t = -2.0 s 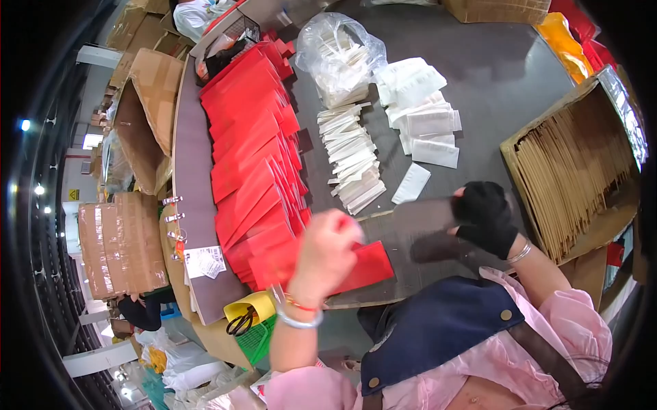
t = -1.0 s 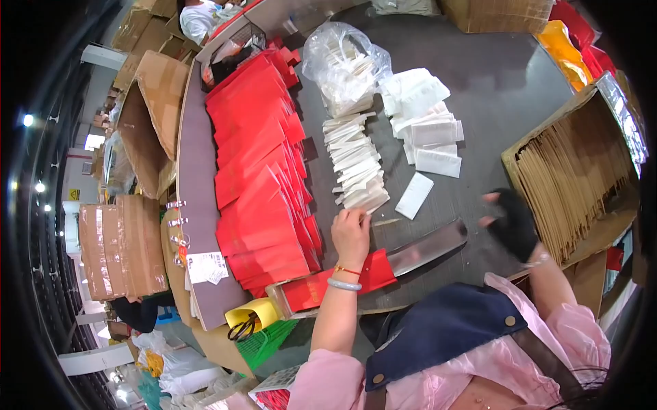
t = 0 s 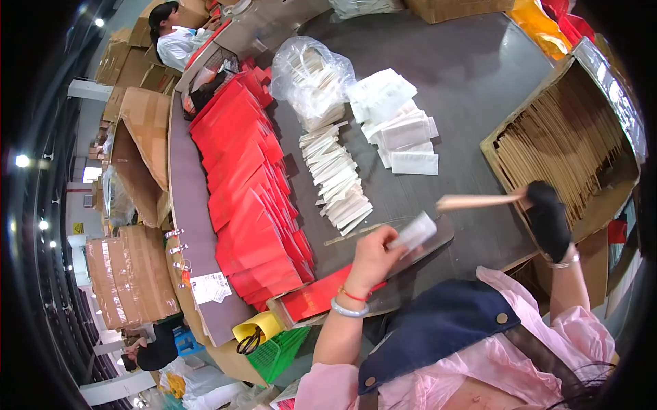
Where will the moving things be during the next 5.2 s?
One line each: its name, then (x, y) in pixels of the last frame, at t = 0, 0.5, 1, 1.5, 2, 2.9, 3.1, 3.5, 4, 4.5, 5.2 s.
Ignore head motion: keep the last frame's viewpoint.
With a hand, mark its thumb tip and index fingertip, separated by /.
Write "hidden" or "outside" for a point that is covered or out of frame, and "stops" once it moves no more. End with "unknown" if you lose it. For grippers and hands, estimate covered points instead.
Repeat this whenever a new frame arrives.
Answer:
metal guide blade: (409, 256) (409, 256) (413, 247) (450, 208) (447, 212) (437, 232) (428, 241) (389, 263) (402, 257) stops
pile of red paper sleeves: (246, 187) (246, 187) (246, 187) (243, 190) (217, 133) (242, 173) stops
stack of white napkins: (407, 139) (407, 139) (407, 139) (407, 139) (407, 139) (407, 139) (407, 139) (407, 139) (399, 157) (399, 181) (399, 181)
folded white napkin: (414, 234) (410, 248) hidden hidden hidden hidden hidden hidden hidden hidden hidden
pair of wooden chopsticks: (483, 201) (412, 245) hidden hidden hidden hidden hidden hidden hidden hidden hidden
left hand: (405, 246)/(394, 237) (399, 274)/(382, 246) (387, 272)/(391, 253) (314, 264)/(259, 248) (278, 164)/(230, 152) (367, 257)/(345, 239) (387, 266)/(350, 251) (386, 268)/(347, 247) (349, 220)/(343, 211) (335, 204)/(334, 201) (361, 170)/(359, 168)
right hand: (526, 203)/(521, 192) (439, 233)/(432, 229) (427, 256)/(418, 227) (455, 225)/(457, 195) (456, 232)/(458, 199) (449, 248)/(444, 216) (439, 260)/(431, 227) (407, 282)/(392, 253) (416, 186)/(406, 151) (484, 185)/(483, 160) (567, 186)/(569, 173)

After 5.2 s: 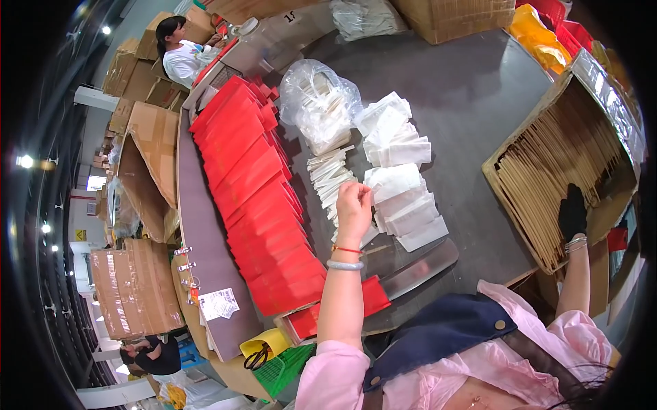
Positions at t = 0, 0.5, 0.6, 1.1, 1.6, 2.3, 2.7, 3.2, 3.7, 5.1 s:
metal guide blade: (407, 278) (407, 278) (407, 278) (407, 278) (407, 278) (438, 256) (402, 279) (414, 270) (414, 270) (419, 269)
red paper sleeve: (364, 300) (364, 300) (364, 300) (340, 309) (346, 305) hidden hidden hidden hidden hidden
red paper sleeve: hidden hidden hidden hidden hidden (335, 309) (336, 306) (336, 306) (336, 306) (347, 303)
left hand: (369, 192)/(367, 190) (406, 278)/(405, 275) (412, 276)/(411, 271) (397, 299)/(383, 275) (409, 286)/(400, 261) (392, 286)/(353, 271) (387, 278)/(360, 260) (359, 248)/(359, 246) (411, 242)/(406, 235) (406, 287)/(409, 268)
right hand: (567, 199)/(569, 187) (567, 199)/(572, 187) (571, 196)/(576, 185) (464, 255)/(455, 248) (417, 282)/(409, 266) (446, 276)/(443, 244) (409, 293)/(401, 262) (565, 195)/(567, 183) (570, 189)/(574, 180) (424, 281)/(417, 256)

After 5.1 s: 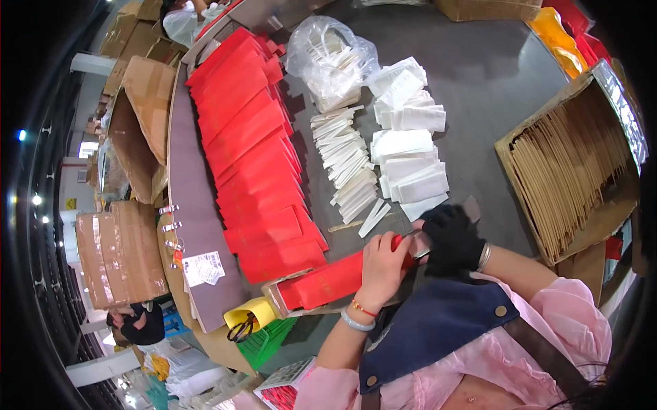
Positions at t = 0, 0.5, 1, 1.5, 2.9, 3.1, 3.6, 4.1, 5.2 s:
metal guide blade: (421, 244) (447, 229) (397, 258) (417, 247) (417, 247) (417, 247) (444, 219) (440, 228) (413, 247)
red paper sleeve: (341, 277) (279, 261) (279, 261) (279, 261) (279, 261) (279, 261) (279, 261) hidden hidden
red paper sleeve: hidden (324, 283) (328, 280) (331, 280) (338, 278) (337, 278) (302, 278) (251, 224) (255, 216)
pair of wooden chopsticks: hidden hidden hidden hidden (412, 248) (423, 232) hidden hidden hidden
paper-wrapped toothpick: (376, 219) (376, 219) (376, 219) (376, 219) (376, 219) (376, 219) (376, 219) (376, 219) (385, 209)
left hand: (403, 263)/(409, 243) (376, 258)/(343, 237) (383, 250)/(357, 232) (398, 209)/(394, 205) (404, 270)/(393, 240) (405, 264)/(393, 234) (358, 252)/(361, 241) (293, 228)/(286, 214) (383, 218)/(377, 216)
right hand: (423, 258)/(418, 230) (450, 249)/(451, 214) (406, 274)/(399, 238) (563, 197)/(566, 191) (437, 242)/(433, 238) (444, 227)/(443, 220) (451, 237)/(451, 201) (447, 247)/(448, 209) (563, 195)/(567, 186)

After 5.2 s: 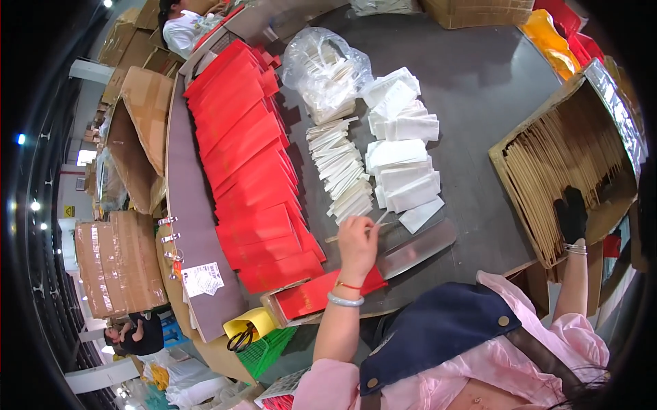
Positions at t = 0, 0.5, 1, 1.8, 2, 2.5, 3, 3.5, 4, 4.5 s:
metal guide blade: (404, 256) (404, 256) (404, 256) (413, 252) (428, 235) (438, 240) (401, 262) (413, 256) stops
red paper sleeve: (326, 291) (326, 291) (326, 291) (335, 290) (300, 280) (261, 246) stops
red paper sleeve: hidden hidden hidden hidden (369, 281) (324, 292) stops
folded white napkin: hidden (410, 195) (416, 251) hidden hidden hidden hidden hidden hidden hidden
folded white napkin: (421, 214) (421, 214) (421, 214) (421, 214) (421, 214) (421, 214) (421, 214) (421, 214) (421, 219) (412, 254)
left hand: (378, 228)/(372, 227) (396, 211)/(388, 201) (400, 266)/(392, 254) (396, 273)/(399, 248) (361, 270)/(364, 260) (380, 268)/(341, 252) (355, 237)/(341, 227) (399, 228)/(393, 228) (410, 237)/(399, 233) (392, 281)/(380, 254)
right hand: (556, 198)/(560, 188) (564, 195)/(568, 187) (472, 231)/(464, 221) (418, 269)/(410, 233) (442, 250)/(441, 215) (441, 260)/(438, 227) (428, 253)/(425, 221) (556, 202)/(558, 193) (567, 194)/(569, 185) (439, 246)/(437, 240)

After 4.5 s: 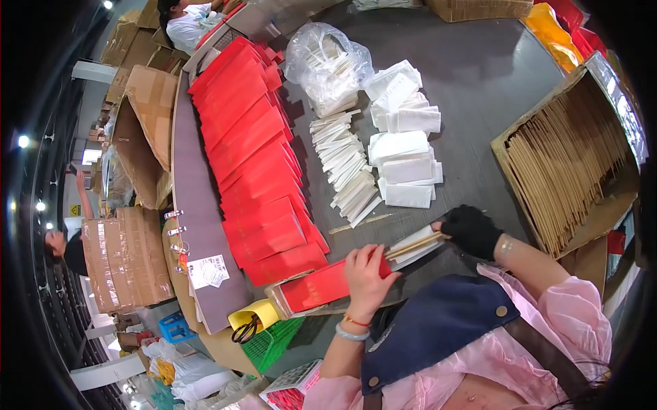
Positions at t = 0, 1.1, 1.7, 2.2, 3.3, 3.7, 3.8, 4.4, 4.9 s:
metal guide blade: (414, 253) (441, 229) (405, 252) (405, 252) (405, 252) (405, 252) (418, 240) (441, 229) (403, 253)
red paper sleeve: hidden (330, 284) (322, 289) (322, 289) (337, 281) (341, 278) (342, 279) hidden hidden
folded white napkin: hidden hidden hidden (401, 198) (414, 246) hidden hidden hidden hidden
left hand: (396, 273)/(383, 246) (386, 260)/(347, 242) (359, 223)/(353, 218) (388, 208)/(388, 202) (404, 270)/(390, 238) (404, 258)/(396, 228) (398, 261)/(403, 240) (386, 261)/(347, 242) (362, 224)/(351, 215)
right hand: (442, 238)/(441, 232) (449, 246)/(444, 214) (483, 209)/(486, 187) (558, 195)/(561, 188) (449, 230)/(444, 225) (415, 255)/(413, 229) (425, 250)/(419, 218) (448, 248)/(446, 215) (436, 240)/(431, 210)

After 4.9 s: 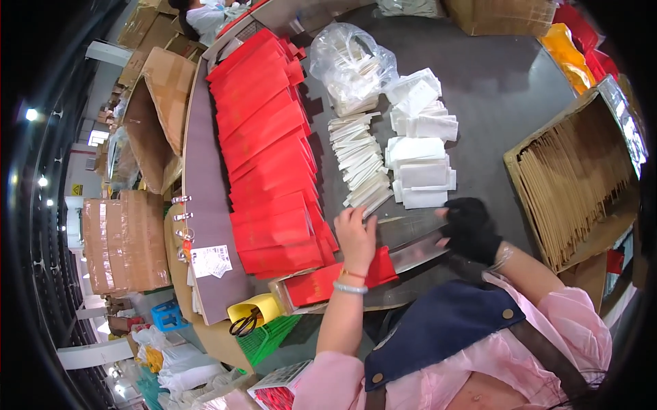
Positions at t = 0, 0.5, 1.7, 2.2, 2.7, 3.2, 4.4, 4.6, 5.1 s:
metal guide blade: (416, 253) (425, 250) (425, 250) (425, 245) (455, 228) (411, 252) (419, 249) stops
red paper sleeve: (335, 281) (335, 281) (343, 280) (347, 275) hidden hidden hidden hidden hidden
left hand: (374, 224)/(363, 214) (375, 219)/(371, 217) (405, 274)/(393, 248) (410, 261)/(413, 234) (378, 257)/(351, 235) (395, 263)/(356, 240) (399, 210)/(397, 210) (411, 203)/(410, 196) (409, 189)/(407, 181)
right hand: (445, 245)/(444, 215) (565, 213)/(568, 206) (459, 241)/(454, 232) (425, 256)/(426, 232) (459, 247)/(460, 214) (424, 267)/(421, 238) (565, 212)/(569, 205) (561, 211)/(565, 203) (568, 212)/(572, 201)

